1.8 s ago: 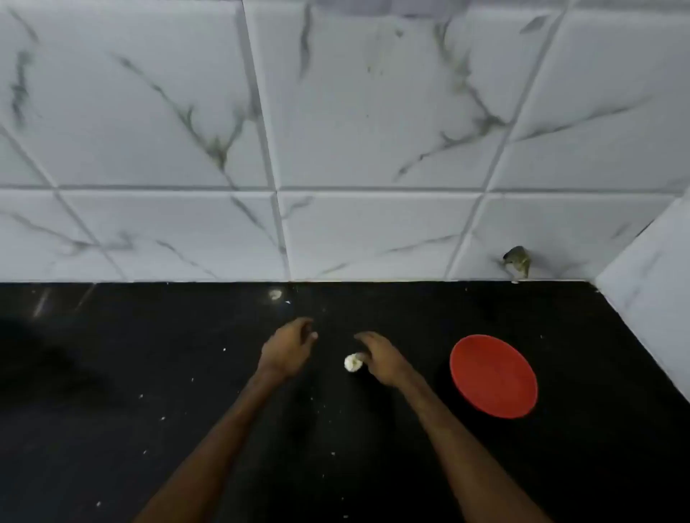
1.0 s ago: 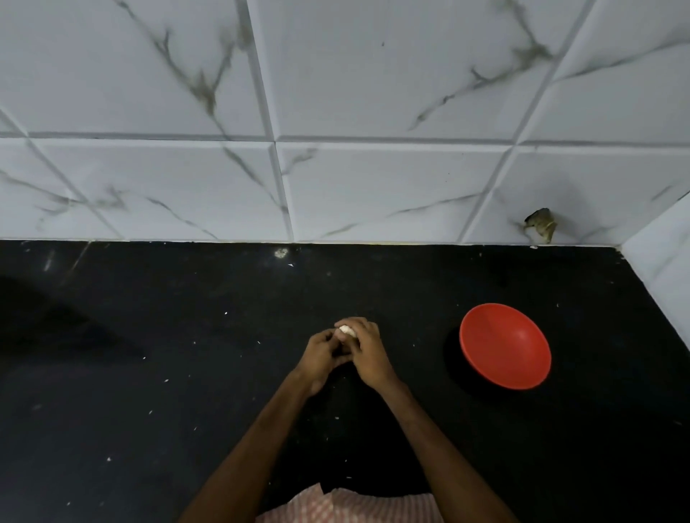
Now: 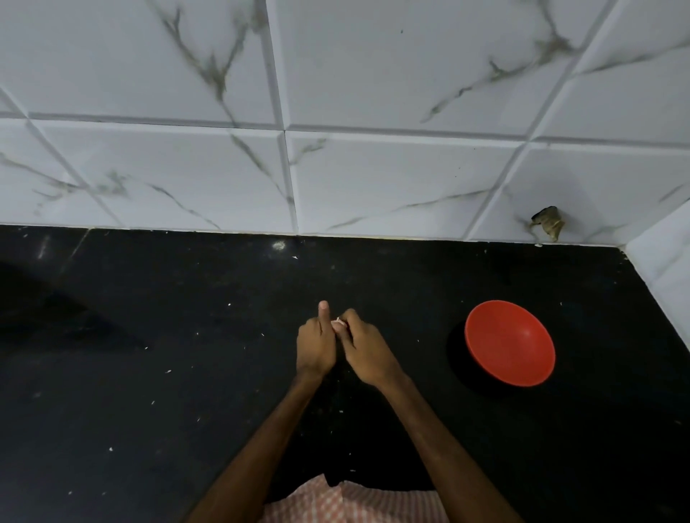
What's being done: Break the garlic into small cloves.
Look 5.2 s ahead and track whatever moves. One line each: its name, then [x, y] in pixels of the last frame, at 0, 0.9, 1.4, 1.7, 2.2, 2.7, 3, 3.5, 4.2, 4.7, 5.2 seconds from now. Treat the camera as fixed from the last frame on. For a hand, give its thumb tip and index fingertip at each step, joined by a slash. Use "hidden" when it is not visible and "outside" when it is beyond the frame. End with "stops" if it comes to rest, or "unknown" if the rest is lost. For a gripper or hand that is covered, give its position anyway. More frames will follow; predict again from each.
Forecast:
white garlic bulb: [337, 325] [334, 321] [336, 327] [336, 332] [316, 335] [292, 329] [305, 338] [319, 331] [333, 326] [332, 335] [328, 336]
left hand: [324, 305]/[342, 340] [321, 299]/[344, 325] [328, 309]/[337, 320] [333, 317]/[341, 322] [312, 321]/[315, 327] [296, 316]/[298, 323] [316, 330]/[314, 337] [322, 335]/[330, 328] [328, 325]/[339, 324] [342, 337]/[344, 335] [334, 336]/[328, 333]
right hand: [337, 325]/[334, 327] [345, 310]/[336, 312] [333, 312]/[322, 313] [337, 317]/[323, 316] [338, 324]/[325, 324] [321, 327]/[313, 323] [345, 342]/[327, 321] [327, 326]/[323, 320] [340, 321]/[334, 322] [346, 328]/[336, 327] [341, 328]/[334, 327]

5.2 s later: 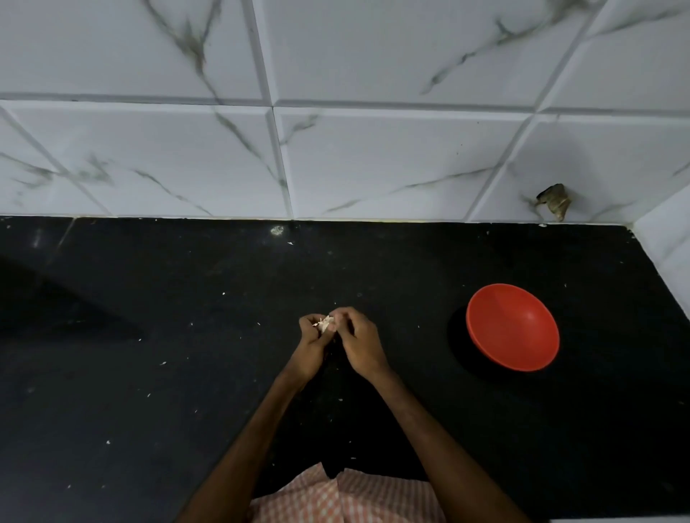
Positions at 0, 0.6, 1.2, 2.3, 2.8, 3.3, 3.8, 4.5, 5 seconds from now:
white garlic bulb: [326, 324] [331, 309] [329, 320] [321, 321] [320, 312] [320, 319] [324, 322] [296, 323] [298, 329]
left hand: [331, 324]/[325, 321] [320, 307]/[333, 312] [318, 310]/[326, 312] [312, 319]/[329, 315] [316, 313]/[329, 312] [310, 314]/[325, 318] [317, 320]/[326, 323] [289, 317]/[303, 320] [305, 319]/[308, 332]
right hand: [338, 315]/[331, 315] [328, 307]/[327, 311] [341, 310]/[329, 313] [334, 328]/[340, 313] [324, 305]/[322, 313] [335, 306]/[325, 318] [333, 327]/[329, 326] [344, 310]/[335, 300] [335, 305]/[338, 308]

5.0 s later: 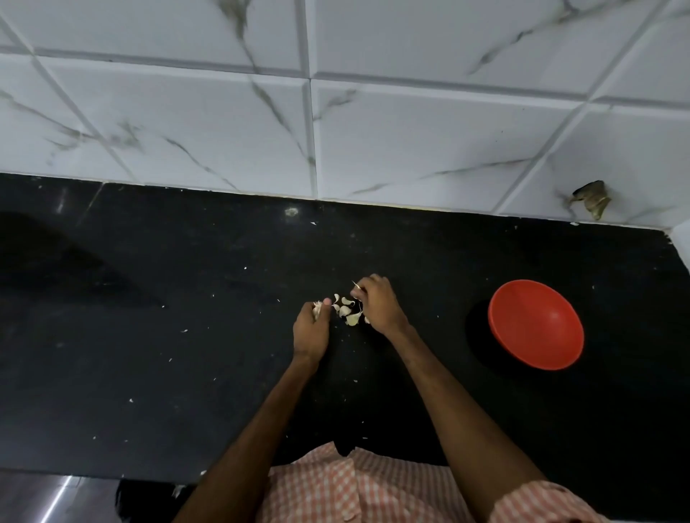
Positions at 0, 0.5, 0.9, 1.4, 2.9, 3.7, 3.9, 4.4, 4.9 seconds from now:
white garlic bulb: [318, 310] [329, 311] [318, 314] [326, 314] [344, 304] [337, 310] [336, 304] [330, 305] [327, 304]
small garlic clove: [354, 319] [354, 319] [354, 319] [354, 319] [354, 319] [354, 319] [354, 319] [354, 319] [393, 322]
left hand: [326, 300]/[328, 313] [336, 304]/[336, 314] [326, 309]/[326, 312] [335, 309]/[335, 314] [345, 303]/[339, 300] [351, 309]/[356, 308] [349, 301]/[353, 304] [346, 311]/[347, 302] [329, 304]/[335, 296]
right hand: [355, 288]/[358, 291] [365, 298]/[360, 299] [348, 320]/[357, 313] [352, 309]/[356, 313] [358, 313]/[360, 313] [356, 303]/[352, 308] [353, 296]/[344, 303] [354, 312]/[359, 307] [397, 324]/[393, 319]

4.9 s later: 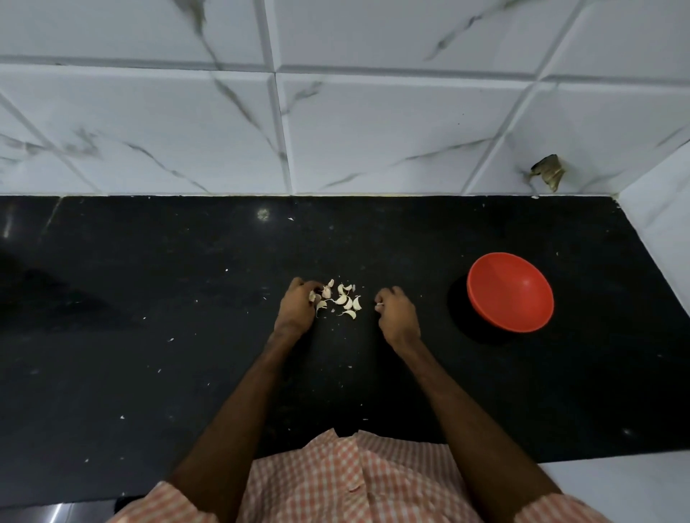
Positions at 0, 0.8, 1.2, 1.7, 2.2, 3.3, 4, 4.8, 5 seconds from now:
white garlic bulb: [314, 297] [292, 295] [293, 285] [291, 280] [300, 283] [319, 293] [321, 287] [325, 281] [323, 277]
left hand: [315, 296]/[321, 288] [304, 299]/[302, 289] [303, 287]/[298, 282] [293, 281]/[300, 277] [305, 287]/[309, 283] [327, 300]/[324, 295] [313, 277]/[326, 292] [318, 281]/[323, 286] [317, 277]/[321, 281]
right hand: [383, 308]/[379, 303] [333, 297]/[324, 284] [335, 305]/[329, 287] [330, 293]/[337, 288] [335, 289]/[337, 288] [326, 287]/[325, 284] [324, 279]/[323, 275] [325, 282]/[325, 281] [324, 278]/[324, 286]

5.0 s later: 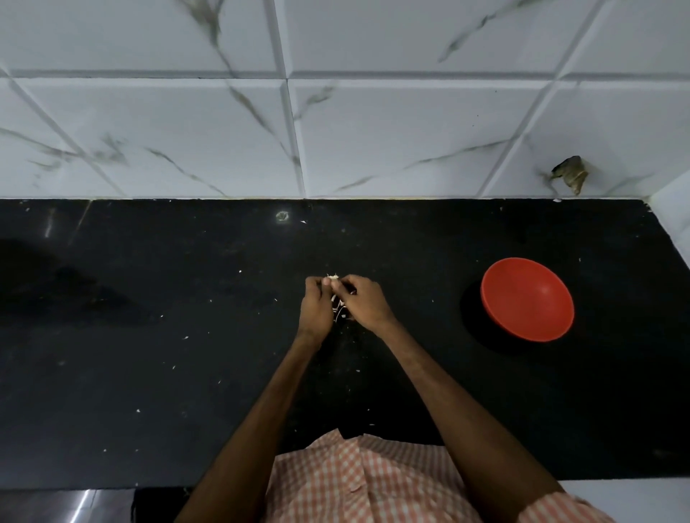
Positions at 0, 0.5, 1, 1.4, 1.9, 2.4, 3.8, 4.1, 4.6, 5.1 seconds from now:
white garlic bulb: [332, 280] [337, 284] [343, 285] [344, 288] [344, 292] [345, 292] [337, 300] [335, 294] [340, 294] [345, 295]
left hand: [326, 280]/[331, 284] [339, 274]/[356, 293] [346, 279]/[358, 301] [343, 282]/[350, 297] [338, 281]/[348, 299] [345, 288]/[345, 297] [344, 300]/[338, 297] [343, 297]/[337, 294] [345, 302]/[344, 302] [343, 300]/[350, 290]
right hand: [332, 281]/[334, 289] [345, 274]/[334, 291] [353, 274]/[344, 297] [349, 279]/[347, 296] [349, 293]/[346, 295] [360, 287]/[350, 289] [373, 301]/[368, 294] [370, 301]/[368, 295] [346, 298]/[347, 299] [359, 292]/[358, 287]

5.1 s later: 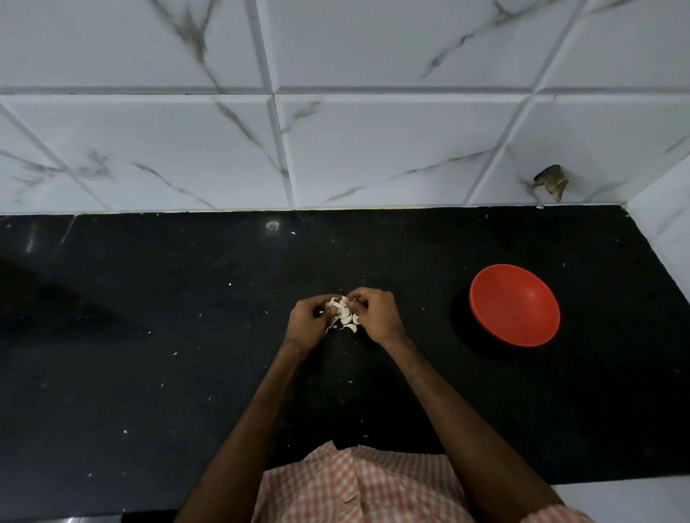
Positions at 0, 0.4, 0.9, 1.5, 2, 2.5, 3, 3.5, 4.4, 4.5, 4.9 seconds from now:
white garlic bulb: [336, 305] [331, 302] [338, 298] [346, 299] [347, 295] [350, 291] [348, 293] [345, 299] [342, 306] stops
left hand: [334, 310]/[341, 300] [333, 305]/[330, 306] [329, 303]/[334, 305] [338, 299]/[345, 291] [342, 297]/[345, 294] [346, 299]/[348, 293] [343, 303]/[345, 301] [338, 303]/[338, 304] [343, 314]/[343, 308] [339, 314]/[341, 310] [333, 316]/[336, 314]
right hand: [350, 302]/[348, 297] [343, 300]/[341, 299] [342, 306]/[342, 303] [353, 305]/[351, 299] [352, 300]/[342, 298] [349, 298]/[345, 298] [345, 298]/[350, 308] [349, 306]/[346, 310] [349, 308]/[353, 312] [348, 308]/[350, 316] [347, 313]/[353, 311]

